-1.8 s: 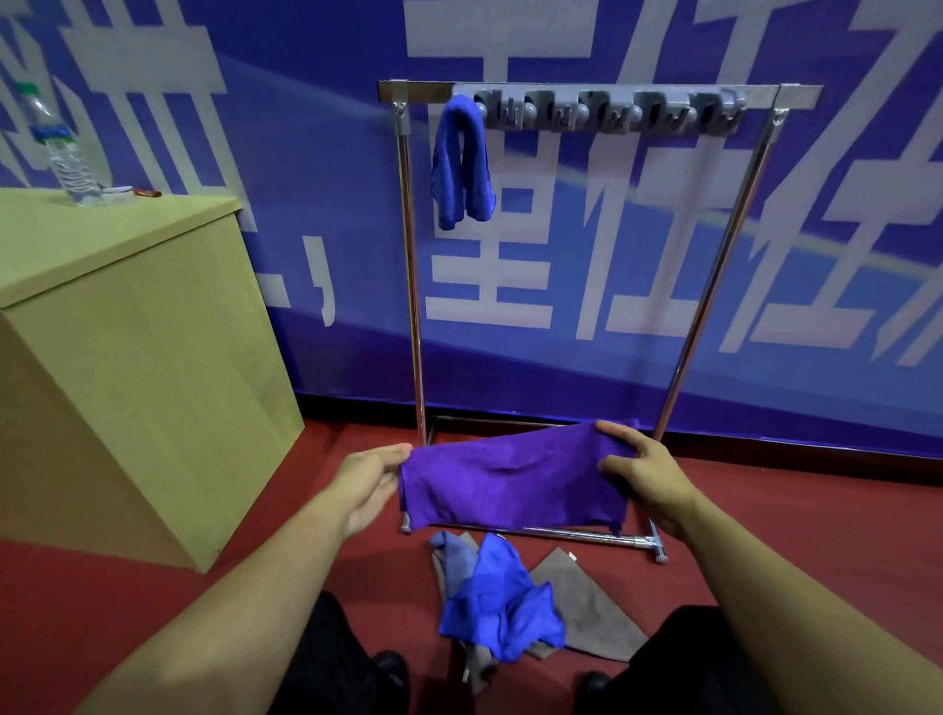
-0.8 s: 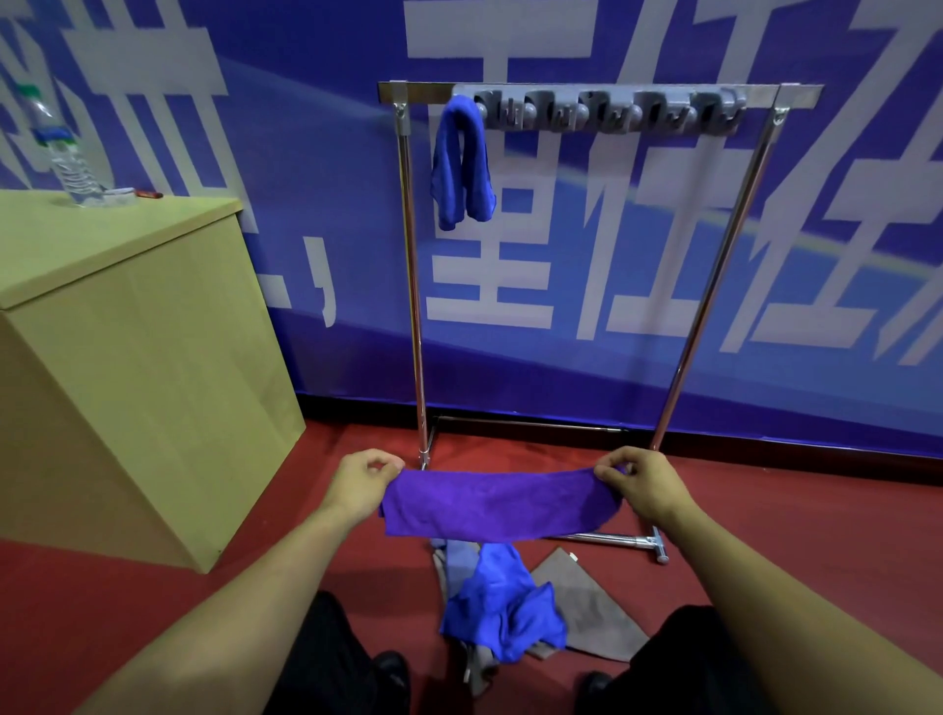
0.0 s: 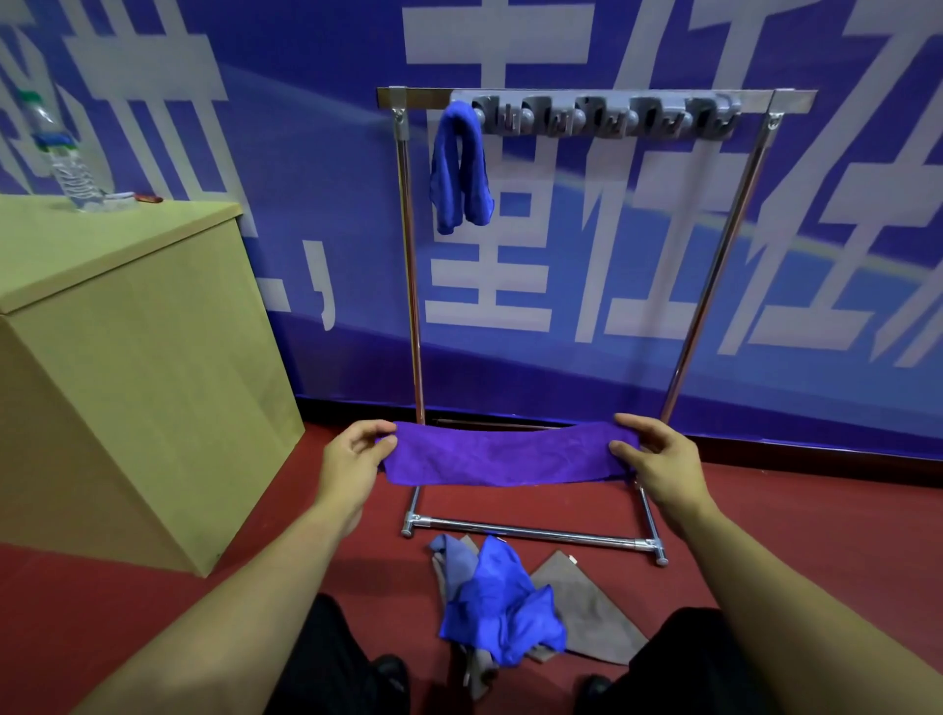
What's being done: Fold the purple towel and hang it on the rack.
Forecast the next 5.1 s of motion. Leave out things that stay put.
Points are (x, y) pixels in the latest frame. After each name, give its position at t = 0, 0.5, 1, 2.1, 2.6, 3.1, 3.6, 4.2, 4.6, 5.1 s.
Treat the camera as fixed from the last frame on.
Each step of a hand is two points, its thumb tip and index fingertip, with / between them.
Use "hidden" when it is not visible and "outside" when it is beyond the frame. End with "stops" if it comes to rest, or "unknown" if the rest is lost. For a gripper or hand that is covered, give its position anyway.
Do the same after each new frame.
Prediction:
purple towel: (508, 457) (505, 458) (503, 473) (487, 527) (503, 473) (486, 423) (484, 412) (500, 417) (515, 358) (534, 197)
left hand: (394, 444)/(396, 430) (396, 455)/(403, 432) (400, 454)/(417, 425) (461, 424)/(502, 424) (485, 453)/(487, 421) (461, 442)/(454, 423) (442, 429)/(458, 409) (489, 420)/(502, 398) (481, 378)/(499, 346) (510, 206)/(521, 173)
right hand: (612, 447)/(616, 418) (624, 456)/(612, 438) (626, 481)/(605, 465) (489, 494)/(473, 477) (517, 428)/(517, 401) (528, 418)/(529, 366) (517, 421)/(519, 420) (507, 425)/(523, 409) (548, 368)/(526, 349) (569, 201)/(547, 171)

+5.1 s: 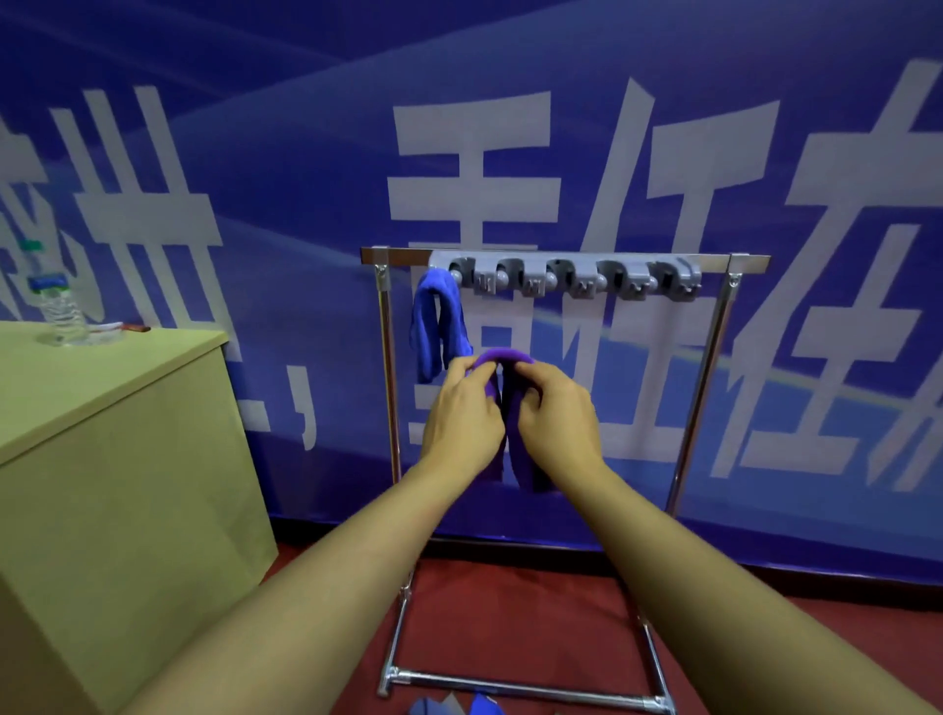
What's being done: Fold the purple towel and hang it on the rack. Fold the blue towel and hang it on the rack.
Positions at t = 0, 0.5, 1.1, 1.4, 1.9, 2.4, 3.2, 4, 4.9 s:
purple towel: (507, 380) (490, 262) (486, 296) (487, 316) (485, 327) stops
bright blue towel: (485, 706) (485, 706) (485, 706) (485, 706) (485, 706) (485, 706) (485, 706) (476, 680) (468, 655)
left hand: (482, 393)/(493, 358) (468, 290)/(478, 247) (465, 326)/(467, 288) (468, 326)/(473, 300) (464, 356)/(460, 328) (447, 518)/(442, 490) outside outside outside
right hand: (541, 390)/(518, 357) (520, 286)/(498, 248) (512, 315)/(507, 276) (510, 314)/(494, 290) (509, 328)/(511, 305) (503, 499)/(506, 472) outside outside outside

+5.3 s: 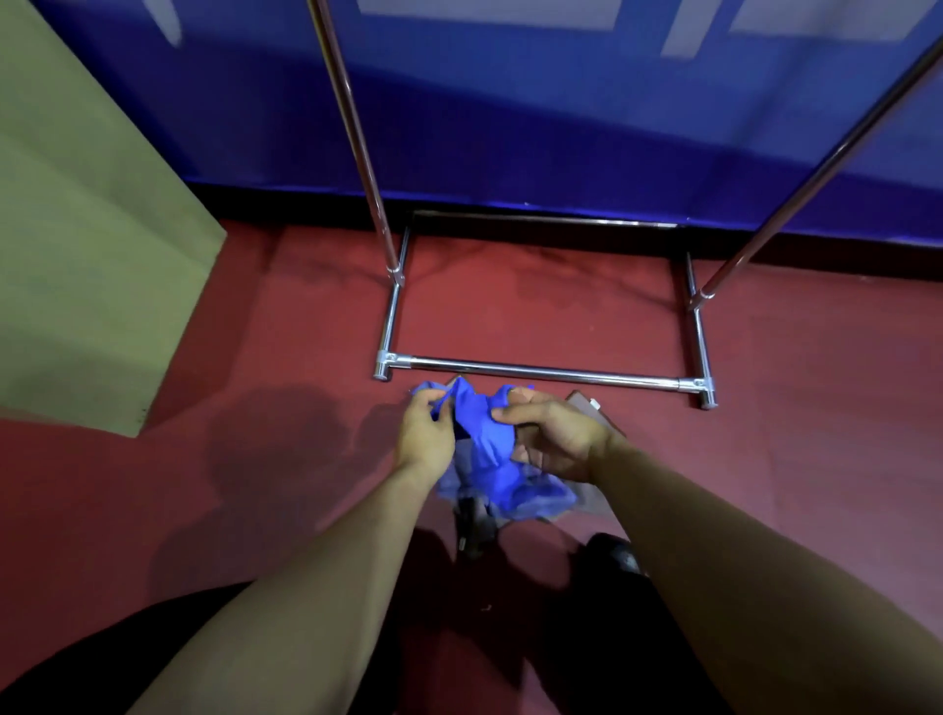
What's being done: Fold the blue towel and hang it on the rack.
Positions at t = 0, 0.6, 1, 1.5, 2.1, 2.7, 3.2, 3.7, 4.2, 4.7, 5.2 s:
bright blue towel: (483, 439) (481, 447) (562, 450) (588, 482) (544, 451) (520, 454) (532, 452) (494, 448) (518, 459) (537, 443) (571, 418)
left hand: (448, 404)/(451, 401) (389, 376)/(454, 379) (400, 388)/(540, 390) (449, 402)/(456, 327) (311, 325)/(294, 248) (266, 323)/(245, 245) (259, 312)/(232, 232) (234, 319)/(223, 249) (223, 336)/(175, 275) (142, 311)/(107, 252) (75, 249)/outside
right hand: (488, 416)/(505, 408) (502, 325)/(419, 238) (673, 294)/(744, 140) (716, 352)/(761, 248) (765, 370)/(688, 380) (773, 382)/(734, 352) (834, 368)/(792, 273) (784, 352)/(742, 272) (851, 371)/(871, 278) outside outside

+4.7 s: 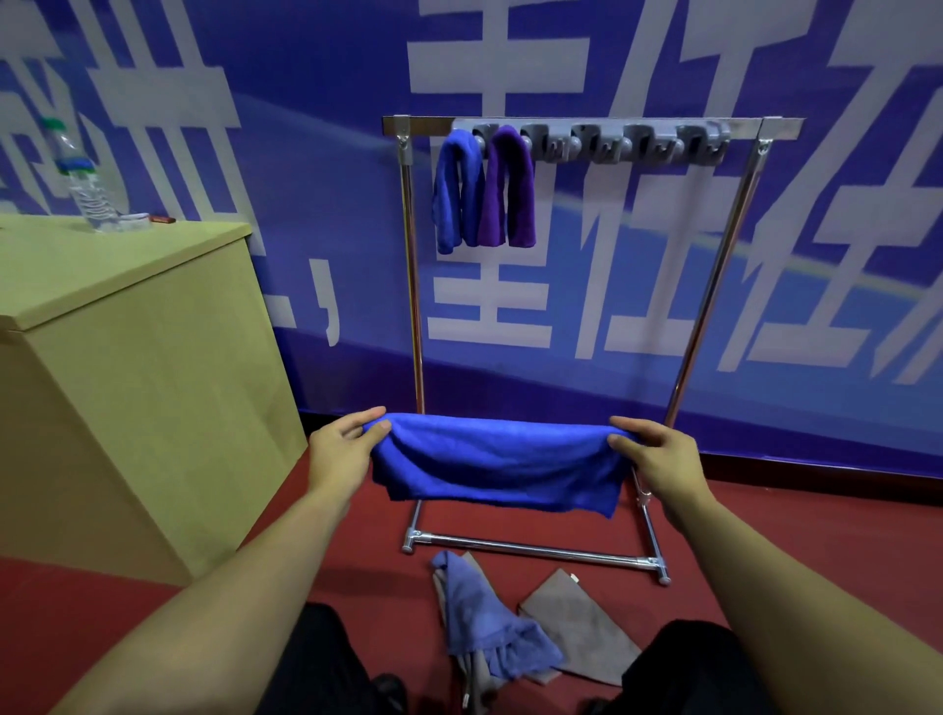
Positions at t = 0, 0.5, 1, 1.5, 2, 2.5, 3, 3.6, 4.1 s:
bright blue towel: (498, 463) (503, 443) (503, 440) (504, 453) (512, 456) (514, 470) (505, 467) (506, 461) (508, 457)
left hand: (388, 426)/(384, 410) (390, 406)/(378, 387) (383, 427)/(370, 389) (382, 424)/(345, 392) (390, 434)/(401, 421) (407, 449)/(416, 428) (396, 430)/(393, 410) (382, 411)/(386, 398) (377, 408)/(382, 389)
right hand: (610, 438)/(612, 419) (623, 411)/(626, 396) (623, 409)/(635, 396) (627, 417)/(641, 423) (642, 423)/(623, 410) (618, 442)/(613, 423) (613, 437)/(613, 429) (617, 417)/(617, 407) (624, 408)/(623, 396)

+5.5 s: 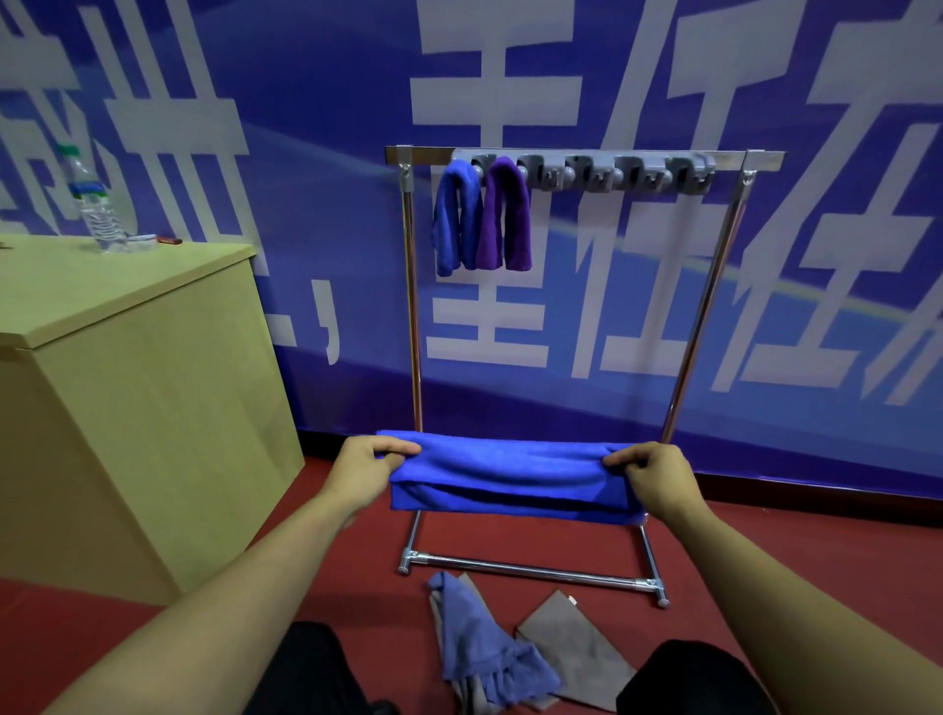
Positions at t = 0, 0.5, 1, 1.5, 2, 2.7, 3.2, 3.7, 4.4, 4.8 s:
bright blue towel: (513, 476) (499, 502) (475, 532) (507, 535) (505, 494) (510, 489) (504, 482) (483, 484) (492, 475) (523, 479)
left hand: (393, 460)/(417, 452) (470, 437)/(497, 437) (461, 466)/(507, 466) (471, 429)/(499, 408) (497, 440)/(517, 451) (501, 431)/(482, 419) (506, 436)/(517, 437) (498, 420)/(509, 427) (502, 463)/(493, 429) (524, 485)/(489, 427)
right hand: (642, 467)/(608, 465) (613, 504)/(595, 501) (501, 523)/(486, 500) (508, 486)/(498, 463) (519, 432)/(514, 397) (516, 436)/(522, 388) (518, 431)/(521, 384) (551, 433)/(529, 399) (531, 448)/(502, 437) (536, 439)/(532, 450)

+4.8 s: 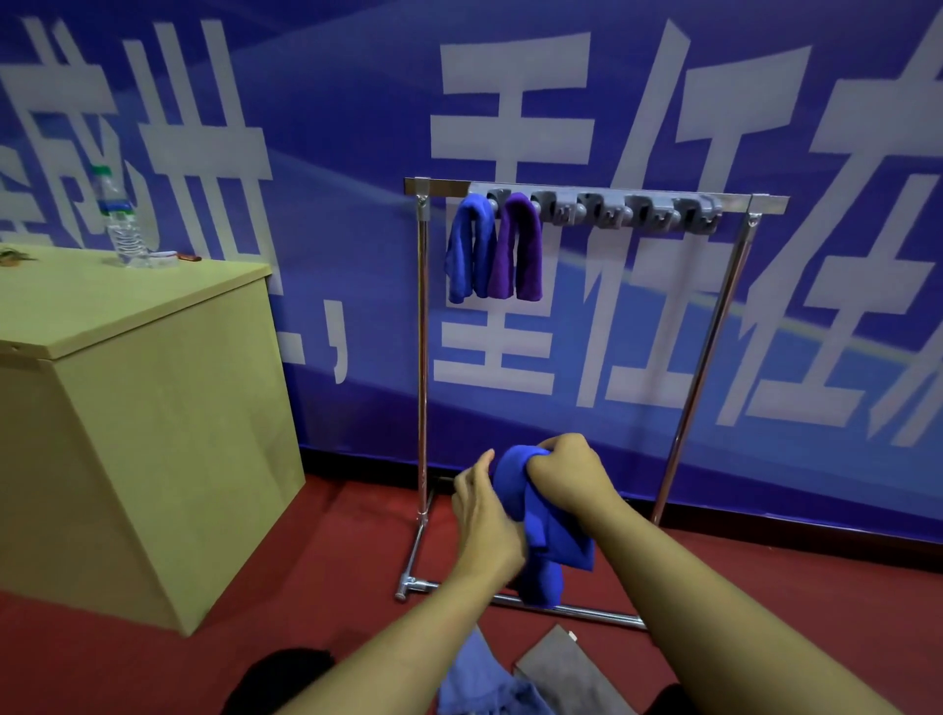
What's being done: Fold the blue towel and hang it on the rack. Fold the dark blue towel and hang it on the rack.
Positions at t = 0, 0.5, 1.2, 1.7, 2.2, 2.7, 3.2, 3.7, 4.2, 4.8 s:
bright blue towel: (530, 509) (512, 486) (523, 442) (552, 313) (567, 218) (572, 211) (566, 231) (562, 248) (561, 258) (561, 258)
left hand: (531, 515)/(497, 455) (501, 501)/(504, 488) (504, 441)/(504, 424) (528, 306)/(545, 304) (568, 222)/(557, 207) (572, 211)/(566, 194) (571, 231)/(569, 235) (548, 234)/(548, 212) (539, 249)/(545, 237) (511, 388)/(516, 379)
right hand: (544, 469)/(541, 480) (516, 487)/(539, 499) (545, 435)/(562, 424) (600, 310)/(573, 309) (588, 206)/(577, 203) (593, 197)/(580, 189) (587, 215)/(567, 227) (581, 230)/(583, 220) (598, 241)/(591, 232) (553, 391)/(545, 382)

